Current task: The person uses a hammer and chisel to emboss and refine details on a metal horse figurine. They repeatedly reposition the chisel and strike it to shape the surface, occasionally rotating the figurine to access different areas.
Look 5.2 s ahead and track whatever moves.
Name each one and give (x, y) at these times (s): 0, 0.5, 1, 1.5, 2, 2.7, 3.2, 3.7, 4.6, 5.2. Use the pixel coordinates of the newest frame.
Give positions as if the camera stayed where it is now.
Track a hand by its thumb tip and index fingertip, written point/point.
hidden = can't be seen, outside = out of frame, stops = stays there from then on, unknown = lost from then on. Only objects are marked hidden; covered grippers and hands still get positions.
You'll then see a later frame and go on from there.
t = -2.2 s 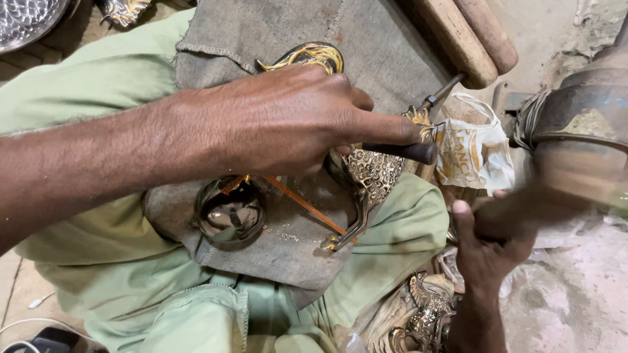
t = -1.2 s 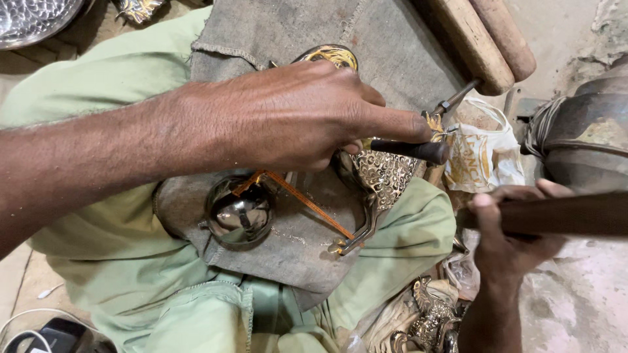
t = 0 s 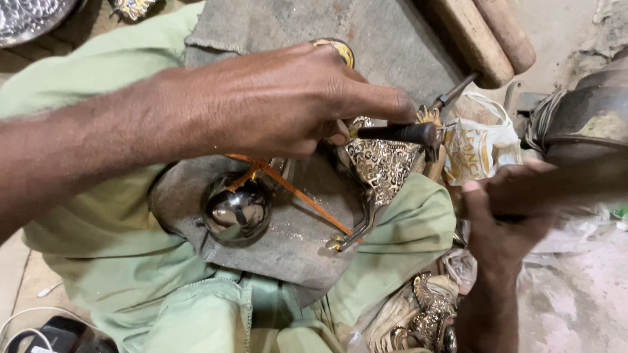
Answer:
dark metal chisel: (394, 133) (440, 181) (430, 189) (430, 189) (433, 191) (436, 193) (437, 191) (436, 191) (424, 191) (421, 191)
wooden mallet stick: (554, 186) (545, 228) (587, 269) (601, 265) (597, 270) (554, 227) (569, 223) (578, 241) (565, 256) (490, 217)
left hand: (328, 129)/(410, 118) (379, 174)/(455, 162) (359, 190)/(441, 175) (365, 188)/(447, 175) (367, 185)/(451, 177) (371, 181)/(456, 180) (368, 173)/(458, 176) (365, 175)/(451, 176) (358, 188)/(440, 175) (353, 194)/(440, 175)
right hand: (472, 185)/(510, 178) (447, 243)/(493, 228) (495, 244)/(550, 246) (516, 234)/(569, 237) (512, 241)/(538, 258) (501, 226)/(549, 235) (491, 215)/(524, 223) (487, 214)/(512, 223) (484, 214)/(512, 219) (479, 219)/(507, 225)

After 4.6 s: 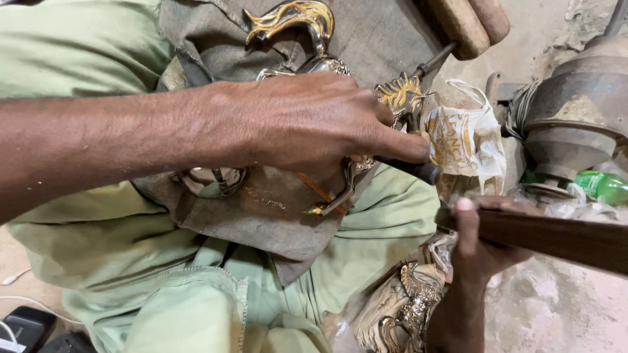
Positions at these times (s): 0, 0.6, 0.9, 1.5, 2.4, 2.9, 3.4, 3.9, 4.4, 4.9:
dark metal chisel: (407, 167) (404, 166) (409, 168) (415, 171) (421, 178) (423, 177) (423, 175) (425, 168) (424, 164) (423, 159)
wooden mallet stick: (545, 235) (473, 201) (553, 253) (497, 216) (533, 217) (556, 226) (619, 255) (620, 238) (621, 254) outside
left hand: (342, 167)/(422, 149) (337, 173)/(422, 149) (350, 166)/(415, 148) (353, 164)/(419, 151) (351, 164)/(426, 159) (356, 162)/(430, 163) (358, 170)/(428, 158) (367, 157)/(434, 151) (370, 158)/(439, 148) (362, 156)/(428, 142)
right hand: (467, 199)/(494, 202) (463, 203)/(490, 208) (468, 207)/(498, 215) (476, 209)/(501, 212) (497, 210)/(528, 212) (518, 221)/(535, 230) (520, 216)/(559, 218) (521, 197)/(562, 208) (523, 207)/(556, 210) (532, 210)/(568, 224)

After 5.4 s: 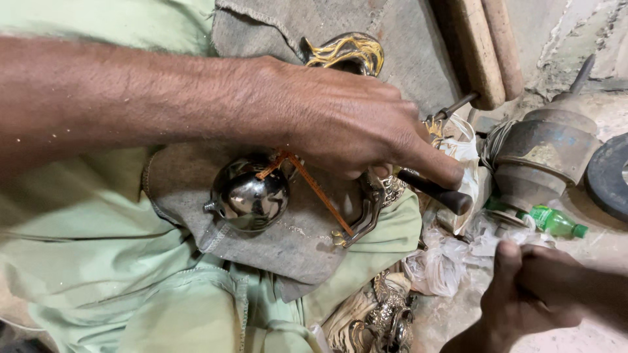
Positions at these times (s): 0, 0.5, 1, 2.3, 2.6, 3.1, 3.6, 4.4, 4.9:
dark metal chisel: (434, 190) (435, 189) (434, 190) (427, 180) (424, 173) (415, 171) (408, 164) (418, 191) (412, 200)
wooden mallet stick: (579, 289) (580, 300) (578, 286) (538, 266) (474, 207) (479, 218) (495, 240) (471, 218) (517, 249)
left hand: (374, 177)/(431, 171) (366, 183)/(435, 169) (381, 171)/(435, 170) (368, 149)/(434, 163) (366, 144)/(441, 160) (359, 148)/(423, 155) (351, 149)/(405, 140) (361, 183)/(432, 179) (359, 192)/(426, 189)
right hand: (501, 249)/(529, 255) (508, 242)/(536, 252) (490, 236)/(515, 248) (452, 228)/(467, 238) (437, 220)/(454, 225) (414, 215)/(435, 226) (411, 220)/(425, 220) (407, 238)/(445, 237) (448, 244)/(480, 240)

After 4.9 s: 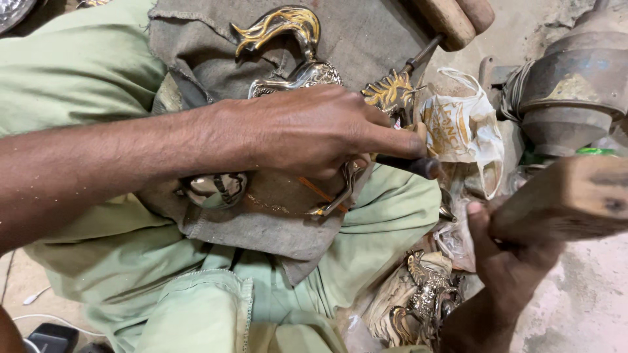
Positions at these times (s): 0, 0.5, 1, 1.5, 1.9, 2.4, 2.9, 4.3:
wooden mallet stick: (559, 201) (477, 182) (534, 194) (465, 180) (457, 178) (529, 195) (467, 190) (520, 203)
left hand: (353, 168)/(418, 149) (352, 160)/(424, 146) (347, 160)/(420, 145) (342, 150)/(420, 141) (335, 161)/(407, 143) (337, 166)/(408, 143) stops
right hand: (478, 210)/(513, 199) (478, 211)/(526, 196) (461, 207)/(499, 198) (453, 201)/(494, 193) (443, 201)/(482, 192) (445, 202)/(481, 197) (448, 198)/(483, 195) (470, 199)/(487, 202)

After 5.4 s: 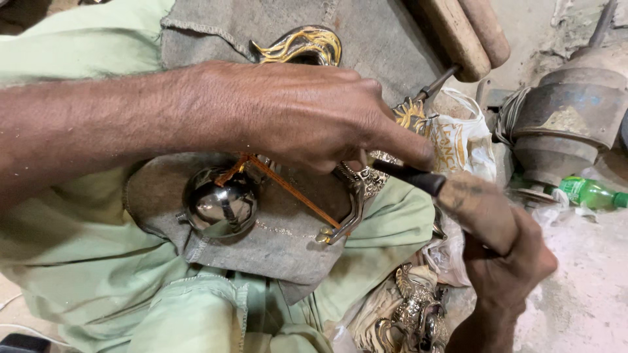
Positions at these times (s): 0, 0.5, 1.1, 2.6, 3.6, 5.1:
dark metal chisel: (405, 174) (407, 169) (405, 167) (403, 155) (380, 125) (369, 105)
wooden mallet stick: (478, 211) (569, 257) (571, 260) (495, 180) (456, 159) (473, 122)
left hand: (358, 167)/(424, 160) (353, 161)/(419, 155) (352, 152)/(417, 152) (344, 142)/(397, 133) (320, 123)/(398, 110) (312, 112)/(394, 87)
right hand: (480, 217)/(519, 216) (469, 220)/(536, 212) (468, 219)/(507, 214) (426, 206)/(468, 193) (426, 198)/(470, 175) (435, 179)/(477, 155)

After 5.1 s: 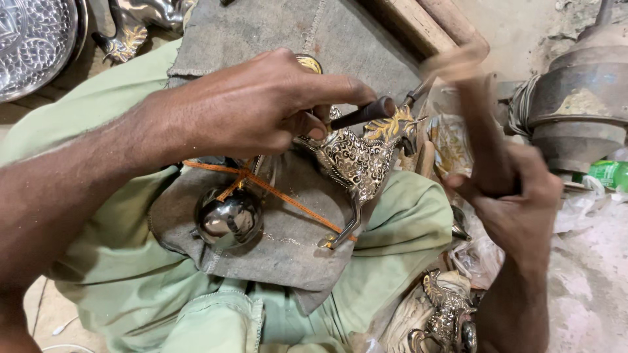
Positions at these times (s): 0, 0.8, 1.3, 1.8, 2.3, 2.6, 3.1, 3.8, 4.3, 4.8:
dark metal chisel: (360, 115) (352, 103) (349, 93) (346, 89) (345, 87) (342, 86) (341, 85) (333, 89) (318, 167) (349, 158)
wooden mallet stick: (478, 118) (453, 109) (512, 91) (432, 104) (509, 84) (431, 100) (498, 82) (504, 94) (468, 142) (428, 136)
left hand: (309, 128)/(381, 95) (312, 114)/(369, 81) (306, 113)/(362, 74) (303, 112)/(355, 69) (299, 109)/(350, 68) (308, 115)/(350, 67) (303, 116)/(342, 71) (294, 118)/(334, 76) (326, 212)/(333, 151) (332, 169)/(348, 136)
right hand: (447, 178)/(487, 150) (438, 179)/(482, 145) (433, 176)/(472, 131) (429, 170)/(465, 139) (430, 166)/(462, 135) (429, 166)/(463, 136) (429, 164)/(457, 135) (426, 166)/(457, 142) (442, 195)/(475, 165) (483, 181)/(502, 141)

